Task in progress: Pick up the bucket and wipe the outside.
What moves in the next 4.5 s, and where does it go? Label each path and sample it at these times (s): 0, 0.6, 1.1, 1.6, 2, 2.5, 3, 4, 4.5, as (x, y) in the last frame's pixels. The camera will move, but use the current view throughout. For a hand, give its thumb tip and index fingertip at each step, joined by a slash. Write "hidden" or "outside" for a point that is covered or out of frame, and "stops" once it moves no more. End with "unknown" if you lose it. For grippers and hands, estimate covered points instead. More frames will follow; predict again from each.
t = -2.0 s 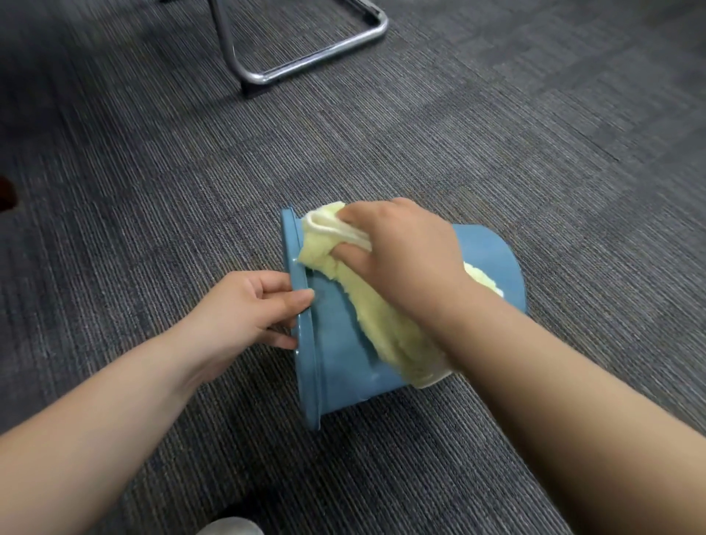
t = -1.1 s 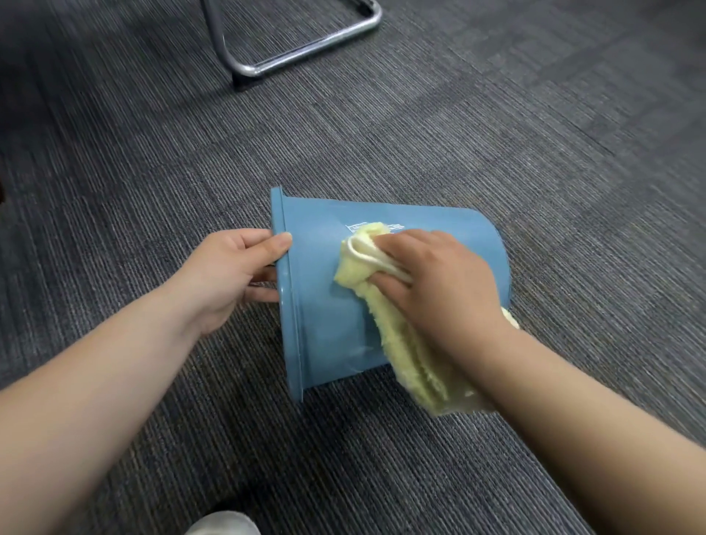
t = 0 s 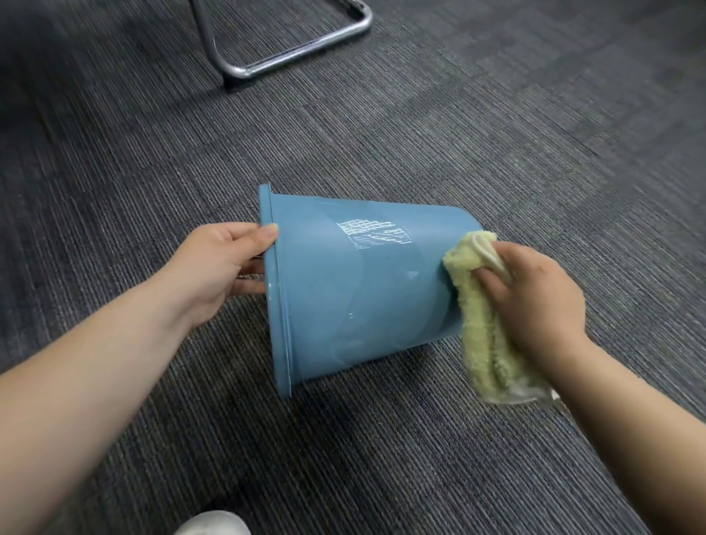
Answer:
blue plastic bucket: (370, 285) (362, 264) (368, 254) (363, 251) (363, 251) (364, 250) (363, 234) (352, 238) (355, 240)
yellow towel: (488, 320) (427, 310) (359, 336) (384, 312) (419, 310) (430, 320) (390, 326) (381, 276) (401, 291)
left hand: (278, 226)/(294, 239) (282, 247)/(275, 206) (270, 256)/(267, 218) (269, 250)/(269, 211) (267, 251)/(270, 214) (266, 243)/(269, 210) (266, 228)/(260, 193) (272, 251)/(276, 226) (272, 256)/(268, 214)
right hand: (472, 261)/(476, 254) (406, 251)/(416, 240) (322, 321)/(321, 287) (350, 270)/(360, 243) (398, 261)/(411, 240) (410, 276)/(418, 252) (355, 285)/(360, 258) (353, 236)/(362, 214) (386, 242)/(395, 220)

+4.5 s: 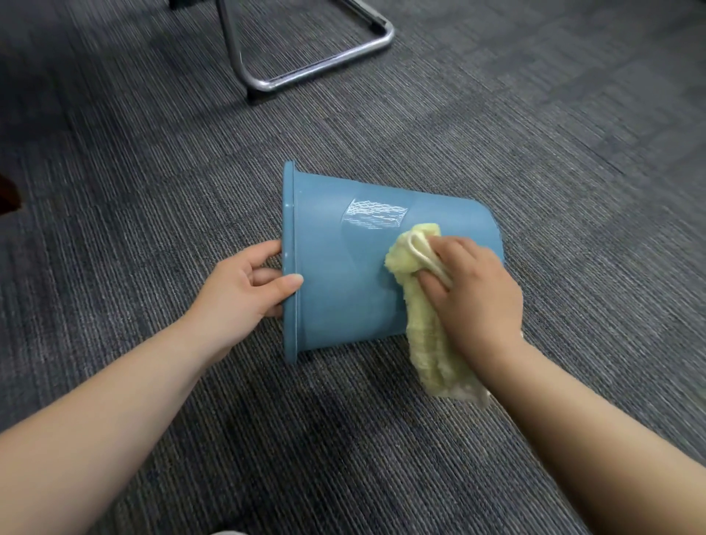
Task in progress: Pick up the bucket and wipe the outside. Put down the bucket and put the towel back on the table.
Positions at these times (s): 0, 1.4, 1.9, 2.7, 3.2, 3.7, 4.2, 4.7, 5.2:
blue plastic bucket: (384, 261) (389, 266) (377, 255) (386, 259) (353, 201) (337, 218) (335, 191) stops
yellow towel: (430, 314) (476, 345) (469, 313) (440, 296) (481, 301) (518, 309) (559, 295) outside hidden
left hand: (299, 275)/(298, 234) (303, 281)/(314, 268) (320, 285)/(341, 271) (338, 282)/(371, 279) (334, 245)/(363, 212) (323, 296)/(338, 283) (362, 278)/(383, 251) unknown
right hand: (415, 264)/(425, 241) (464, 288)/(471, 268) (451, 245)/(458, 215) (406, 247)/(401, 211) (474, 233)/(473, 197) (517, 244)/(528, 225) (557, 231)/(584, 205) outside unknown

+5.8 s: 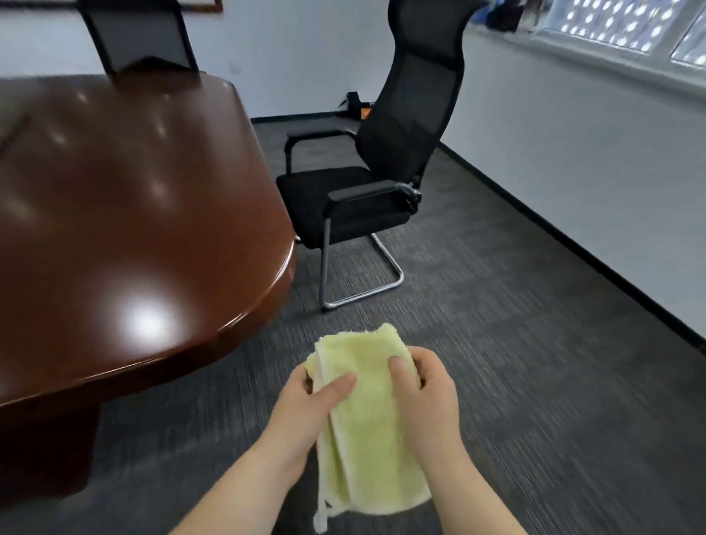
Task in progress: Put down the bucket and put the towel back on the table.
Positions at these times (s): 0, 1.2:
yellow towel: (367, 419) (156, 283)
left hand: (355, 374)/(343, 361) (155, 284)/(143, 256)
right hand: (390, 357)/(387, 356) (168, 293)/(182, 267)

